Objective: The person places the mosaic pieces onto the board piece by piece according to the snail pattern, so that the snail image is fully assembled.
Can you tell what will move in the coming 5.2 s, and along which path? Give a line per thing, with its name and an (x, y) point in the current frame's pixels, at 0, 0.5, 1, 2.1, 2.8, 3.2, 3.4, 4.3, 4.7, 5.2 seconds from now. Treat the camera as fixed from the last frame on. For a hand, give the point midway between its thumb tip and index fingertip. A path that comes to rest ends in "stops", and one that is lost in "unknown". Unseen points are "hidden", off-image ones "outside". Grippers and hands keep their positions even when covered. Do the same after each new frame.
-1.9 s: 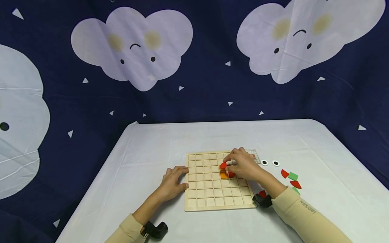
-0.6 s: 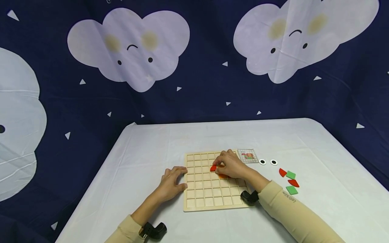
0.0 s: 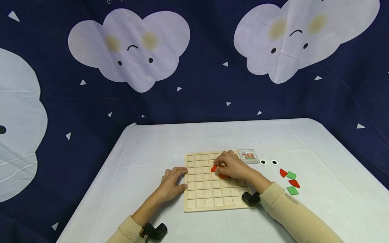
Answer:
red quarter-circle piece: (283, 173) (283, 173) (283, 173) (281, 173) (254, 167) (230, 168) (221, 169) (214, 174) stops
right hand: (215, 168) (244, 163) (274, 169) (283, 175) (256, 168) (232, 170) (222, 171) (215, 176) (215, 177) (217, 173)

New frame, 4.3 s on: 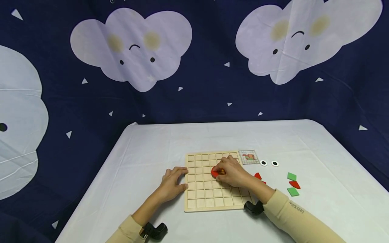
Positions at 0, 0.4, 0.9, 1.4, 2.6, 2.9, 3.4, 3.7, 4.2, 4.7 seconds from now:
green square piece: (292, 176) (292, 176) (292, 176) (292, 176) (292, 176) (292, 177) (269, 173) (249, 176) (228, 180) (225, 182)
right hand: (215, 176) (215, 177) (218, 173) (253, 166) (293, 178) (293, 178) (270, 175) (250, 177) (228, 182) (225, 184)

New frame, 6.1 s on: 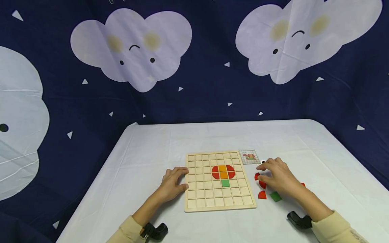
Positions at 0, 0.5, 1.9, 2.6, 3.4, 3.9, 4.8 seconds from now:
red quarter-circle piece: (262, 195) (262, 195) (258, 193) (246, 183) (233, 182) stops
right hand: (259, 174) (268, 182) (257, 195) (245, 185) (232, 184) (233, 183) (273, 193)

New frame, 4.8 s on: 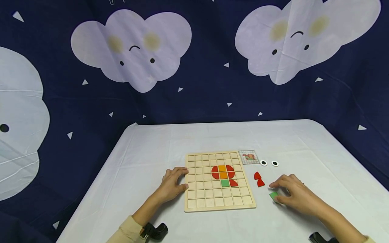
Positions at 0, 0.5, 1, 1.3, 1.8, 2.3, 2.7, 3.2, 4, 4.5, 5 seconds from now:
green square piece: (274, 196) (275, 197) (275, 196) (267, 192) (234, 180) (217, 182) stops
right hand: (273, 193) (273, 198) (274, 198) (266, 193) (234, 182) (216, 185) (215, 186) (215, 186) (247, 181) (264, 186) (258, 187)

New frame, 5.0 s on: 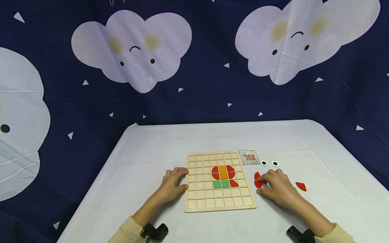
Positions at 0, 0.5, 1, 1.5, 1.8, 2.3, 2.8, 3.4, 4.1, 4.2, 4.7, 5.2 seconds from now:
red quarter-circle piece: (258, 184) (256, 186) (236, 176) (209, 180) (208, 182) stops
green square piece: (294, 192) (294, 192) (294, 192) (294, 192) (294, 192) (294, 192) (294, 192) (294, 192) (294, 192) (294, 192) (294, 193) (285, 188)
right hand: (259, 187) (256, 188) (237, 178) (209, 182) (207, 185) (208, 186) (219, 181) (271, 186) (289, 193) (290, 193) (293, 193) (284, 190)

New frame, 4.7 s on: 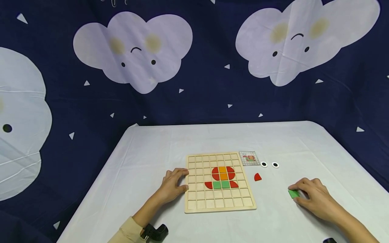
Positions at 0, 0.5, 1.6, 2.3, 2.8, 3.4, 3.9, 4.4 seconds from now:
green square piece: (294, 194) (285, 189) (211, 176) (207, 177) stops
right hand: (292, 194) (283, 191) (209, 177) (206, 179) (206, 179) (207, 177) (230, 174) (258, 173)

